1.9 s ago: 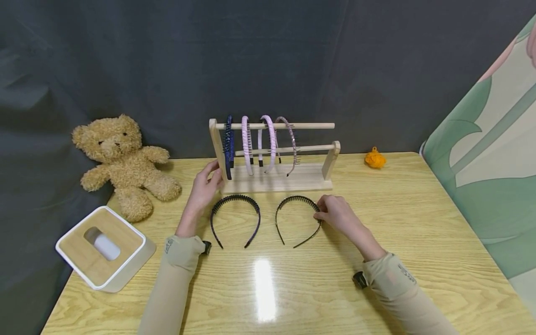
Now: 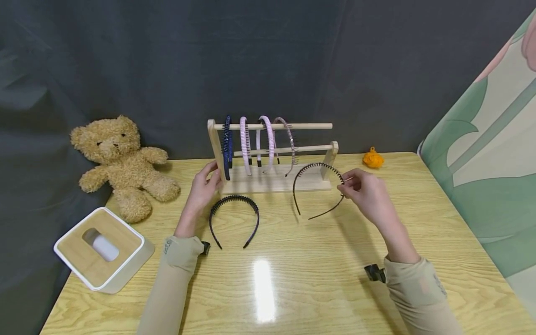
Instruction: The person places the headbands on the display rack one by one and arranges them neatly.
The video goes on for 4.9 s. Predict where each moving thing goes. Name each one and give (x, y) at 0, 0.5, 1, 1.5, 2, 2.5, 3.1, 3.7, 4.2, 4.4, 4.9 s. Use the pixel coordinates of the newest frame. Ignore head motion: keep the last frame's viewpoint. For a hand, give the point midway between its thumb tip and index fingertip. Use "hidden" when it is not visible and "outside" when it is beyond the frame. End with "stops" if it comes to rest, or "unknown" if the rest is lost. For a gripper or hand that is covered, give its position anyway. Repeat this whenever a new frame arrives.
bronze sparkly headband: (319, 165) (328, 154) (336, 144) (344, 132) (346, 121) (346, 112) (339, 104) (328, 101) (316, 103) (310, 106) (302, 114)
right hand: (347, 184) (353, 177) (356, 168) (361, 159) (361, 152) (360, 145) (353, 139) (341, 137) (329, 138) (323, 140) (314, 145)

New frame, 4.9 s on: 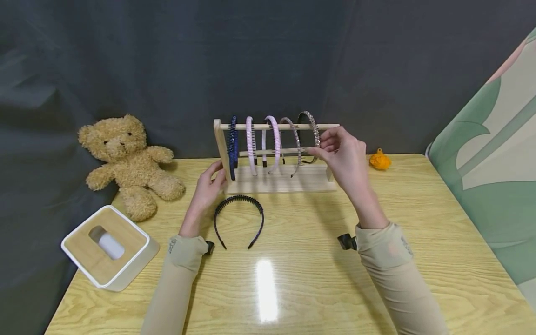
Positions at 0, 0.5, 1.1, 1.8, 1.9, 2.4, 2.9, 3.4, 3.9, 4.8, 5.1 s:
navy beaded headband: (240, 198) (240, 198) (240, 198) (240, 198) (240, 198) (240, 198) (240, 198) (240, 198) (242, 198) (250, 195) (255, 194)
right hand: (321, 146) (320, 148) (322, 148) (274, 182) (267, 189) (257, 201) (259, 208) (268, 210) (267, 210) (274, 205) (281, 205)

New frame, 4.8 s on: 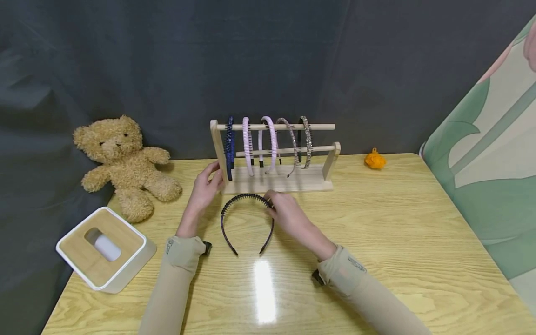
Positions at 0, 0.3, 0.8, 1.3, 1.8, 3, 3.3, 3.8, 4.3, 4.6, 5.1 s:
navy beaded headband: (247, 195) (252, 194) (266, 190) (281, 178) (302, 162) (348, 134) (353, 131) (365, 118) (366, 105) (357, 100) (337, 101)
right hand: (271, 205) (278, 204) (292, 202) (309, 193) (332, 180) (378, 167) (383, 167) (393, 161) (386, 147) (375, 140) (353, 137)

